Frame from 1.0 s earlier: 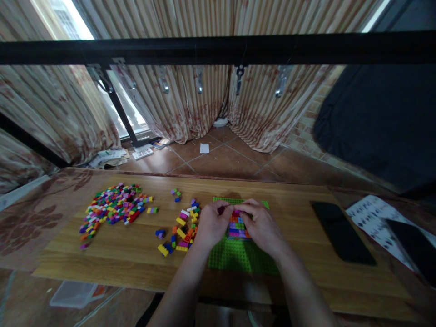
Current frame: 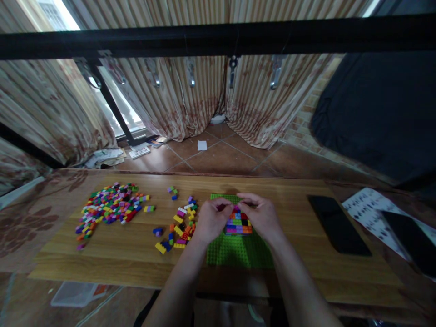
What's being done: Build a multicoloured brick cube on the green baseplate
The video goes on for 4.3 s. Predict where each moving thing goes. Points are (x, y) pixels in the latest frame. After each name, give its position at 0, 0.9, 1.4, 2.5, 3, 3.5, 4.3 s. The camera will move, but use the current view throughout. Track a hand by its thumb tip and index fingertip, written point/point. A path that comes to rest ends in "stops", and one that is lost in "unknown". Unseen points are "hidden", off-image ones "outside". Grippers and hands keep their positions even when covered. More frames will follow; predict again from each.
magenta brick: hidden (214, 210) (219, 209) (235, 208) stops
left hand: (233, 206)/(237, 210) (215, 190)/(223, 196) (205, 186)/(230, 194) (221, 201)/(222, 198) (231, 208)/(230, 203) (233, 208)/(234, 204) (234, 209)/(237, 209)
right hand: (239, 204)/(235, 195) (249, 193)/(246, 190) (223, 210)/(216, 207) (240, 208)/(236, 209) (239, 211)/(238, 212) (240, 204)/(238, 203) (238, 206)/(235, 209)

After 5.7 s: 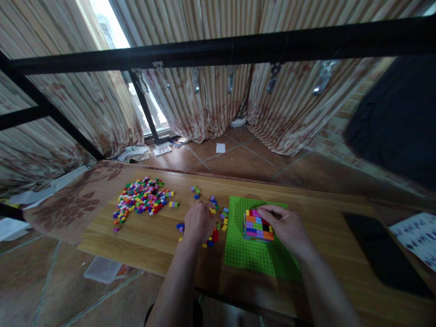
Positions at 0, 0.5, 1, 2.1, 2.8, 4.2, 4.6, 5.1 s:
small heap of assorted bricks: (213, 223) (213, 223) (213, 223) (213, 223) (213, 223) (213, 223) (201, 223) (208, 231)
left hand: (211, 215)/(216, 209) (222, 215)/(223, 215) (218, 206)/(221, 207) (219, 210)/(220, 216) (170, 205)/(175, 191) (211, 195)/(209, 198) (225, 210)/(225, 208) (212, 212)/(214, 208)
right hand: (258, 210)/(255, 211) (259, 210)/(255, 212) (261, 208)/(257, 210) (273, 202)/(270, 204) (271, 204)/(269, 205) stops

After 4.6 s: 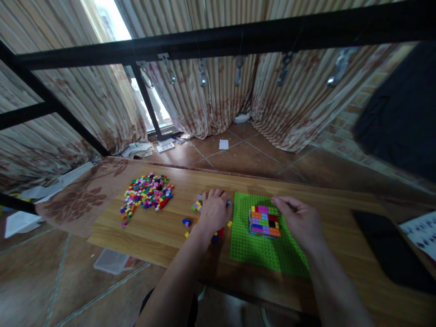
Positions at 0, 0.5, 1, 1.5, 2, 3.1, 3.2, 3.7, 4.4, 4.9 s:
small heap of assorted bricks: (208, 218) (213, 226) (197, 219) (204, 216) (204, 216) (204, 216) (204, 216) (204, 216) (204, 216) (200, 214)
left hand: (230, 206)/(230, 203) (217, 207)/(219, 204) (223, 210)/(223, 211) (196, 191)/(199, 190) (167, 184)/(173, 185) (173, 189)/(175, 191) (173, 189)/(176, 191) (173, 189)/(175, 190) (179, 195)/(182, 197) (183, 208)/(186, 212)
right hand: (274, 199)/(271, 201) (275, 199)/(272, 201) (276, 199)/(273, 201) (281, 196)/(277, 197) (208, 237)/(203, 233) (212, 219)/(209, 216) (212, 219)/(210, 216) (216, 226)/(212, 223) (216, 223)/(212, 220) (198, 226)/(198, 219)

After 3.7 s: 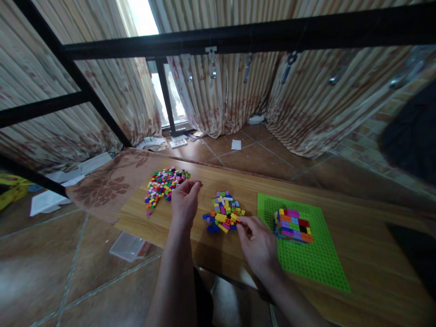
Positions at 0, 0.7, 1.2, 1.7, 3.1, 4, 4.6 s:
small blue brick: hidden hidden hidden hidden hidden (214, 207) (235, 216)
small heap of assorted bricks: (223, 213) (223, 213) (220, 211) (221, 211) (231, 208) stops
left hand: (202, 183)/(203, 184) (205, 189)/(207, 192) (206, 203)/(208, 207) (213, 206)/(215, 210) (205, 225)/(206, 222) (209, 213)/(213, 213) (235, 220)/(233, 219)
right hand: (242, 224)/(237, 221) (241, 222)/(236, 218) (222, 222)/(222, 216) (225, 223)/(223, 218) (235, 238)/(229, 236) (237, 230)/(231, 232) (236, 222)/(236, 216)

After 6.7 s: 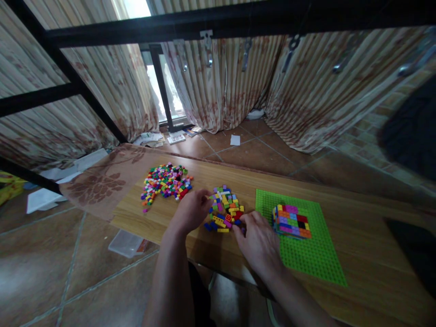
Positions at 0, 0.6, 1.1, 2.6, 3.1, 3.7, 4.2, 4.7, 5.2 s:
small blue brick: hidden (241, 214) (259, 214) (286, 206) stops
left hand: (212, 201)/(214, 199) (243, 207)/(238, 222) (266, 210)/(255, 223) (270, 217)/(284, 204) (264, 211)/(276, 199) (234, 189)/(238, 182) (216, 184)/(217, 178) (198, 184)/(198, 181) (213, 211)/(210, 210)
right hand: (236, 225)/(239, 225) (244, 219)/(241, 212) (259, 217)/(255, 209) (293, 201)/(286, 201) (289, 202)/(282, 203) (279, 216)/(270, 213) (242, 234)/(236, 235) (234, 224)/(231, 223) (234, 221)/(228, 221)

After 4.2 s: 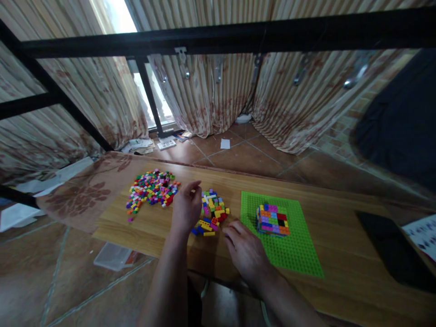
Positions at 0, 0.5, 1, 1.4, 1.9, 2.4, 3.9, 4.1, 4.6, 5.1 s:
small blue brick: hidden hidden hidden hidden (227, 212) (241, 212) (265, 205) stops
left hand: (200, 189)/(202, 183) (182, 190)/(183, 187) (199, 216)/(197, 215) (196, 211)/(197, 213) (231, 219)/(234, 216) (242, 212)/(245, 209) (267, 203)/(267, 204) (269, 203)/(266, 205) stops
right hand: (228, 237)/(221, 238) (219, 228)/(216, 227) (219, 225)/(213, 225) (223, 224)/(216, 224) (231, 225)/(228, 213) (244, 216)/(239, 210) (267, 208)/(263, 201) (273, 205)/(267, 198) (271, 203)/(265, 202) (270, 203)/(263, 203)

